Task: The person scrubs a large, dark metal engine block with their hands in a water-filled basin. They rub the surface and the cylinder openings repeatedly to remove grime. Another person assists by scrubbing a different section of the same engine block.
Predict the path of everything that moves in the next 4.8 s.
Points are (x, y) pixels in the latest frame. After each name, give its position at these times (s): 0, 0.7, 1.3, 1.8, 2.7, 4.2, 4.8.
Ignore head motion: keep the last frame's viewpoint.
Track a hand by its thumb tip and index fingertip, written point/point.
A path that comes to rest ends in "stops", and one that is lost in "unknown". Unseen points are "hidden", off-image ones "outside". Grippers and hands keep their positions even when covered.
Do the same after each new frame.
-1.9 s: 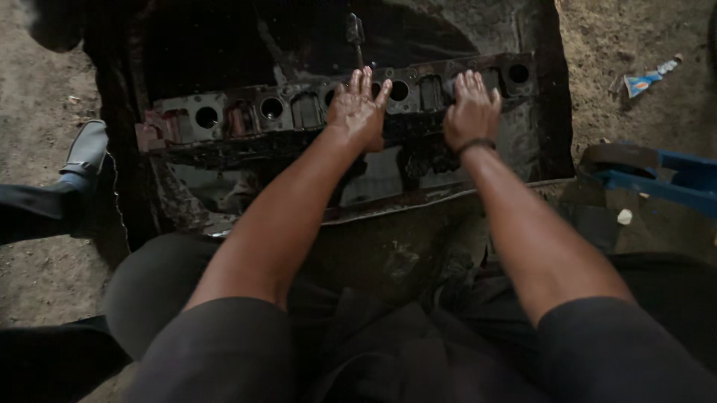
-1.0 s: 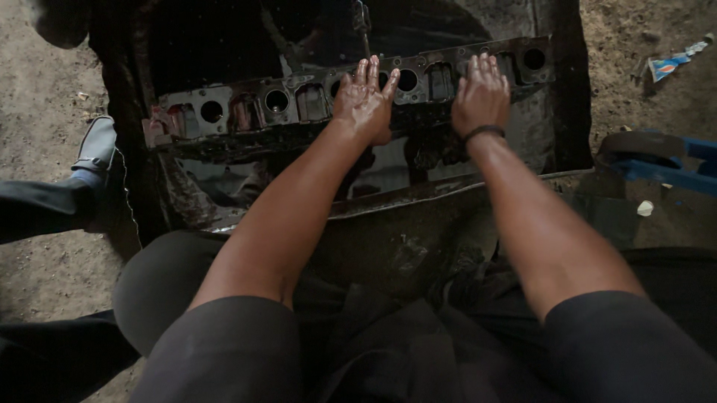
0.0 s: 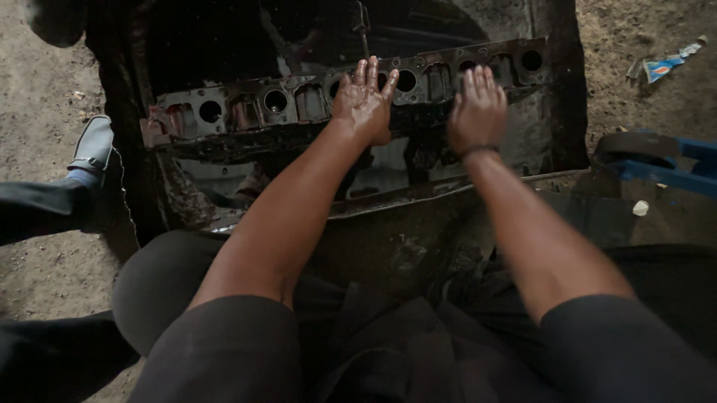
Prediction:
right hand: (459, 93)/(471, 68) (460, 86)/(470, 65) (458, 97)/(466, 74) (462, 95)/(467, 73) (460, 94)/(469, 67) (467, 98)/(477, 74) (449, 109)/(455, 80)

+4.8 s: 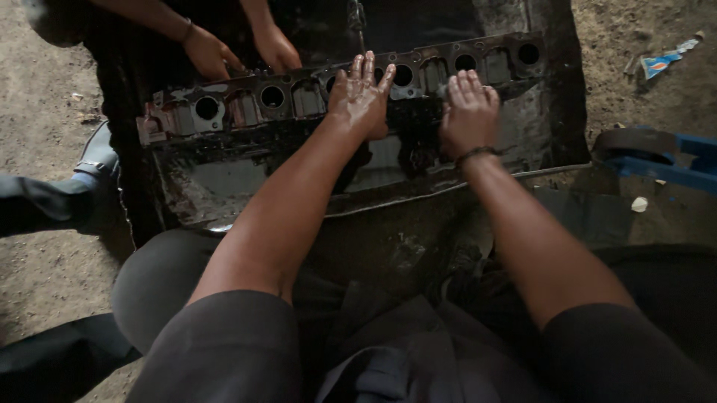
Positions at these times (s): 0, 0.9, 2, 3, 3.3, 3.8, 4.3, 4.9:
small blue-grey scrubbing pad: hidden hidden hidden (471, 55) (455, 56) (423, 64) (432, 65) (482, 74)
right hand: (448, 105)/(454, 76) (460, 95)/(466, 69) (447, 95)/(454, 67) (475, 58)/(485, 34) (466, 65)/(469, 50) (434, 70)/(434, 49) (443, 69)/(440, 49) (492, 32)/(495, 21)

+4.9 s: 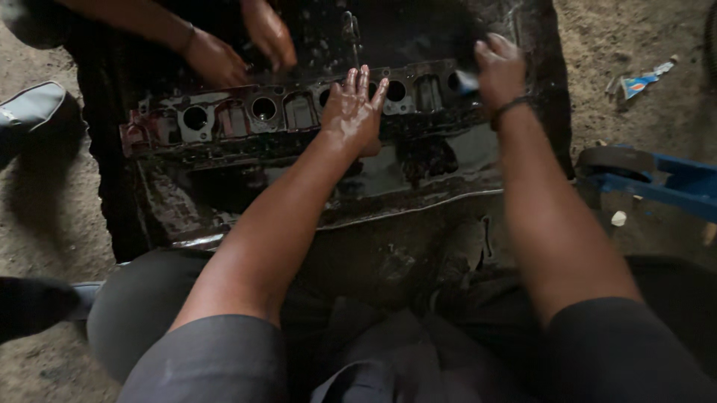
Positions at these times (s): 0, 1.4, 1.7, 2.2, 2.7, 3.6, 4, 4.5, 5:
small blue-grey scrubbing pad: (467, 82) (450, 99) (433, 106) (449, 97) (457, 99) hidden hidden hidden (451, 94)
left hand: (364, 140)/(383, 76) (372, 138)/(382, 92) (376, 135)/(391, 97) (379, 155)/(396, 94) (380, 132)/(396, 92) (382, 136)/(392, 96) (382, 138)/(391, 98) (384, 143)/(391, 99) (385, 136)/(390, 101)
right hand: (477, 41)/(479, 31) (449, 111)/(456, 87) (434, 117)/(439, 93) (450, 109)/(457, 83) (456, 109)/(463, 85) (448, 114)/(455, 91) (443, 117)/(451, 94) (447, 105)/(456, 83) (454, 98)/(462, 79)

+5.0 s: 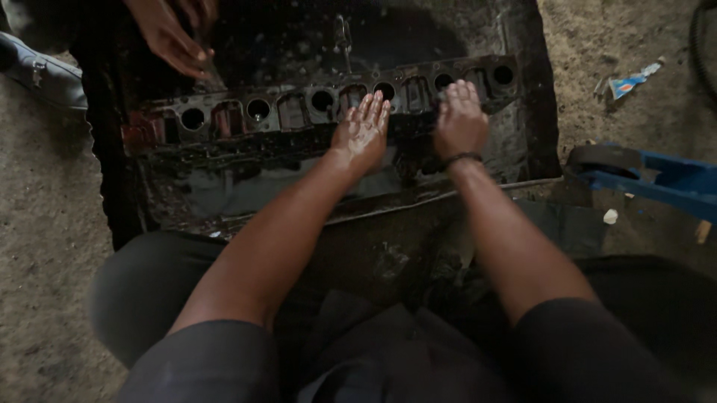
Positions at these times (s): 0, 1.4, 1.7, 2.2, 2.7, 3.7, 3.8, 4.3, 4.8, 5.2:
small blue-grey scrubbing pad: (441, 97) hidden hidden hidden hidden hidden (480, 82) (463, 77) (447, 73) (451, 74)
left hand: (377, 136)/(383, 102) (374, 139)/(382, 102) (377, 136)/(386, 98) (376, 132)/(384, 98) (377, 134)/(382, 98) (383, 122)/(383, 86) (380, 118)/(382, 76) (370, 130)/(377, 78) (369, 126)/(380, 76) (375, 135)/(383, 74)
right hand: (445, 101)/(452, 83) (368, 172)/(376, 156) (393, 157)/(404, 145) (410, 148)/(415, 146) (368, 173)/(368, 170) (517, 69)/(514, 58) (486, 90)/(485, 76) (476, 89)/(481, 63) (461, 79)/(459, 66) (463, 79)/(466, 59)

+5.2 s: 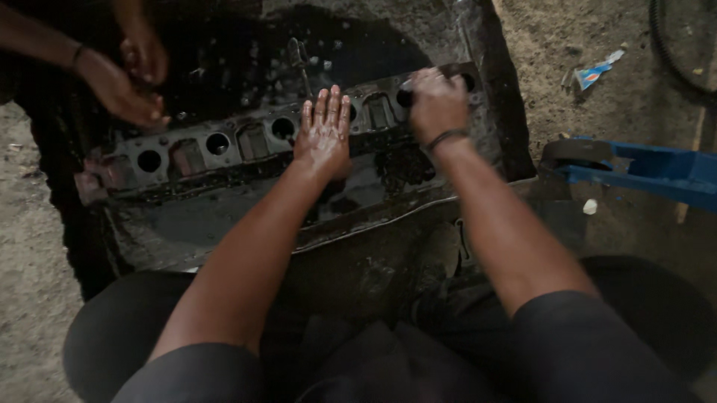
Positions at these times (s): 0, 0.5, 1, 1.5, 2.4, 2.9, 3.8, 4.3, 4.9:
small blue-grey scrubbing pad: (410, 85) (413, 79) (438, 77) (461, 75) hidden hidden hidden hidden hidden
left hand: (342, 153)/(342, 94) (345, 154)/(342, 96) (348, 163)/(345, 96) (347, 159)/(343, 98) (353, 164)/(345, 98) stops
right hand: (422, 88)/(423, 68) (427, 90)/(414, 73) (447, 91)/(442, 67) (467, 89)/(465, 75) (441, 92)/(436, 71) (449, 84)/(447, 66) (458, 88)/(461, 60) (437, 89)/(433, 72) (472, 75)/(478, 65)

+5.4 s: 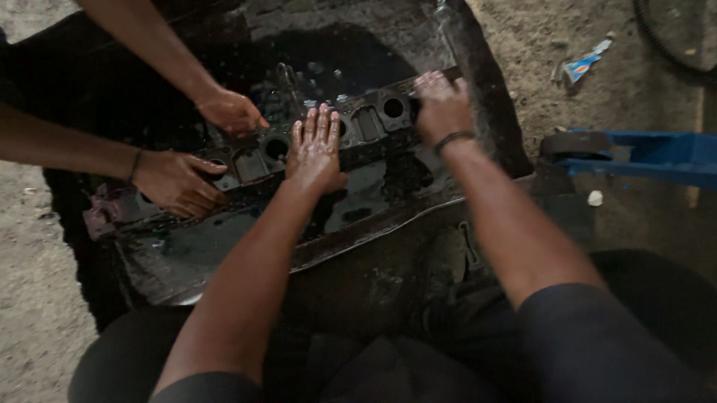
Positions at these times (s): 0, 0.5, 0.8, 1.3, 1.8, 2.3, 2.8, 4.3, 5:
right hand: (427, 98)/(421, 79) (443, 116)/(442, 93) (437, 119)/(437, 91) (441, 124)/(444, 96) (452, 119)/(458, 96) (460, 100)/(465, 85) (460, 97)/(467, 81) (460, 91)/(468, 71) (459, 91)/(461, 77)

